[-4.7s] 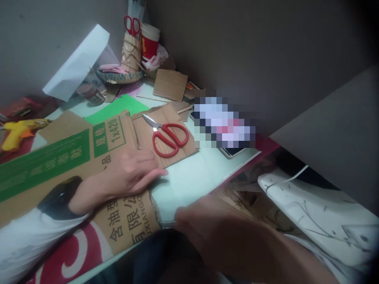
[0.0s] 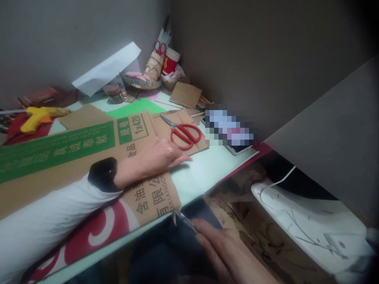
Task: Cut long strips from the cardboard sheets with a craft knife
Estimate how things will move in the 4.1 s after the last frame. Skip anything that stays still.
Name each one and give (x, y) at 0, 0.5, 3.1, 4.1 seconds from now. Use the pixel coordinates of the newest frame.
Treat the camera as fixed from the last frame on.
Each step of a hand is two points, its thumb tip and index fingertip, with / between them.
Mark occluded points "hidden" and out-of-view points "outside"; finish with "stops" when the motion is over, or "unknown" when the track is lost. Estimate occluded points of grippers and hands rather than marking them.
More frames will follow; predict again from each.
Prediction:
silver craft knife: hidden (190, 208) (212, 196) hidden
large printed cardboard sheet: (77, 177) (82, 171) (111, 154) (145, 146)
left hand: (191, 160)/(173, 163) (192, 176)/(174, 176) (202, 157)/(178, 160) (206, 168)/(189, 175)

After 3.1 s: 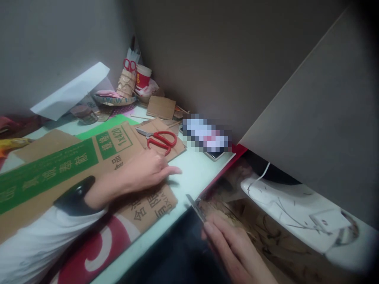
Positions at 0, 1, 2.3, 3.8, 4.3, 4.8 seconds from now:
silver craft knife: (197, 210) hidden hidden (172, 238) (176, 235) (179, 232)
large printed cardboard sheet: (74, 189) (111, 175) (117, 176) (63, 201) (49, 210) (62, 204)
left hand: (182, 170)/(158, 177) (185, 183)/(169, 194) (177, 179)/(169, 193) (192, 190)/(170, 191) (193, 191)/(170, 191) (194, 190)/(165, 196)

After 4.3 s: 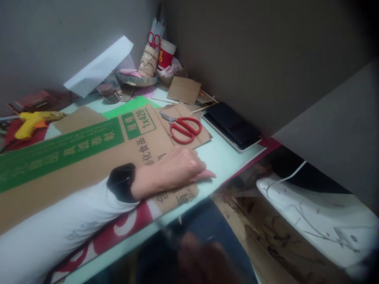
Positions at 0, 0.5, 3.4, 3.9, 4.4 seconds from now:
silver craft knife: (193, 218) (196, 217) hidden (177, 231) (184, 221)
large printed cardboard sheet: (86, 175) (98, 172) (82, 178) (88, 176) (90, 174)

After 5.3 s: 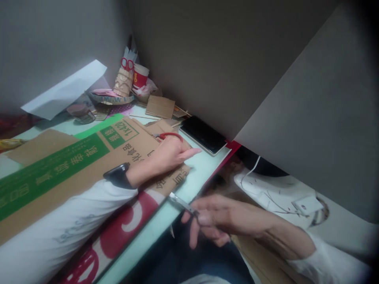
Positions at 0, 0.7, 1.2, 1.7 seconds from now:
large printed cardboard sheet: (80, 189) (89, 182) (82, 184) (82, 187)
right hand: (195, 218)/(185, 224) (186, 203)/(187, 219) (186, 213)/(192, 231) (185, 216)/(192, 236)

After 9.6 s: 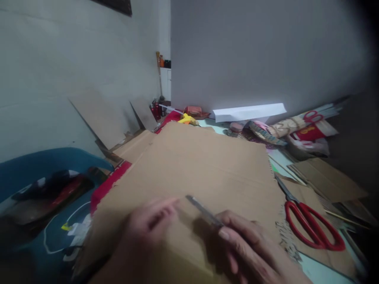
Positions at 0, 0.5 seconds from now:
silver craft knife: (205, 212) (166, 184)
left hand: (171, 209)/(174, 204) (130, 181)/(126, 176)
right hand: (216, 226)/(221, 253) (173, 189)/(180, 204)

